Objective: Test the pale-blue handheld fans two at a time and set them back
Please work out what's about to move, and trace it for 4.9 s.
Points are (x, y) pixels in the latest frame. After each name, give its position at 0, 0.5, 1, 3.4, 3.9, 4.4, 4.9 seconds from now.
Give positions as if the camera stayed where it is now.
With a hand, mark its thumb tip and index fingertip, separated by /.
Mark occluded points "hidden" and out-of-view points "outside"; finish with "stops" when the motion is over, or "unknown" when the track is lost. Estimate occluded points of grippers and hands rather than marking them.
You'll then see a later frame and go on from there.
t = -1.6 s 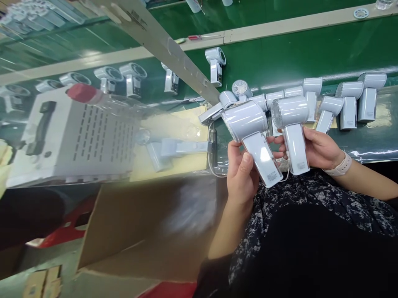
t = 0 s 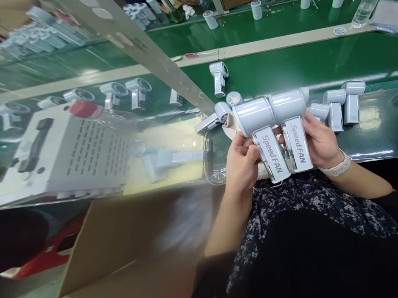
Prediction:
pale-blue handheld fan: (262, 134) (266, 137) (266, 157) hidden (248, 155) (259, 151) (260, 149)
pale-blue handheld fan: (294, 124) (296, 129) (299, 145) (291, 99) (333, 120) (320, 120) (310, 119)
left hand: (254, 146)/(258, 128) (267, 143)/(264, 133) (263, 150)/(264, 141) unknown
right hand: (298, 116)/(286, 107) (297, 129)/(285, 119) (288, 157)/(288, 137) (271, 113)/(280, 62) (321, 126)/(317, 75) unknown

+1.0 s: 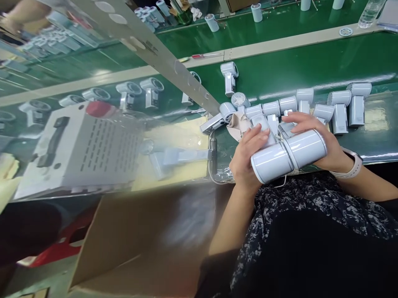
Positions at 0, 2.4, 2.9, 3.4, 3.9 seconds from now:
pale-blue handheld fan: (270, 157) hidden (252, 154) (262, 151) (263, 149)
pale-blue handheld fan: (303, 146) (296, 100) (339, 122) (325, 121) (315, 121)
right hand: (292, 158)/(292, 138) (276, 114)/(286, 63) (326, 128)/(323, 77) unknown

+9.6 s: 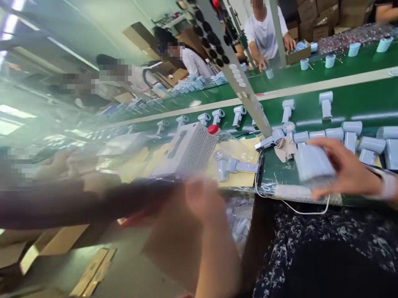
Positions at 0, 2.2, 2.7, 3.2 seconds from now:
pale-blue handheld fan: (326, 104) hidden (308, 103) (295, 121)
pale-blue handheld fan: (287, 109) (287, 109) (294, 103) (277, 136)

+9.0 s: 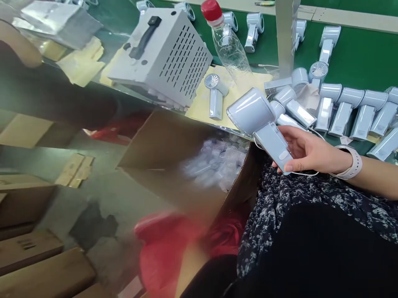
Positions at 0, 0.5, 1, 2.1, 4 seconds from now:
pale-blue handheld fan: (261, 128) (269, 122) (278, 119) (281, 142) (224, 160)
bubble-wrap bag: hidden hidden hidden (243, 143) (225, 162)
right hand: (280, 173)/(267, 134) (280, 166)/(268, 135) (286, 161)/(280, 127) (292, 153)/(284, 138) (347, 38)/(343, 52)

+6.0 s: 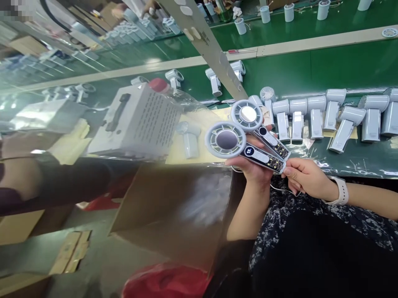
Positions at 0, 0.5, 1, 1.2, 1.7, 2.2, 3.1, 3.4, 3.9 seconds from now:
pale-blue handheld fan: (238, 147) (234, 160) (243, 158) (259, 169) (269, 143) (267, 147) (265, 160) (270, 157) (271, 139)
pale-blue handheld fan: (256, 125) (255, 130) (257, 128) (279, 131) (299, 137) (298, 138) (313, 139) (312, 136) (314, 135)
white charging cable: (280, 189) (283, 189) (296, 181) stops
left hand: (213, 163)/(259, 150) (216, 174)/(257, 160) (262, 168)/(261, 142) (266, 164)/(268, 148) (288, 166)/(279, 149) (285, 171)/(279, 151) (279, 173)/(275, 153) (285, 166)/(280, 151) (289, 155)/(272, 148)
right hand: (280, 165)/(284, 178) (284, 161)/(292, 175) (290, 144)/(285, 130) (294, 165)/(277, 139) (303, 157)/(292, 140) (301, 159)/(290, 145) (315, 156)/(307, 153) (318, 155)/(306, 153) (326, 134)/(308, 149)

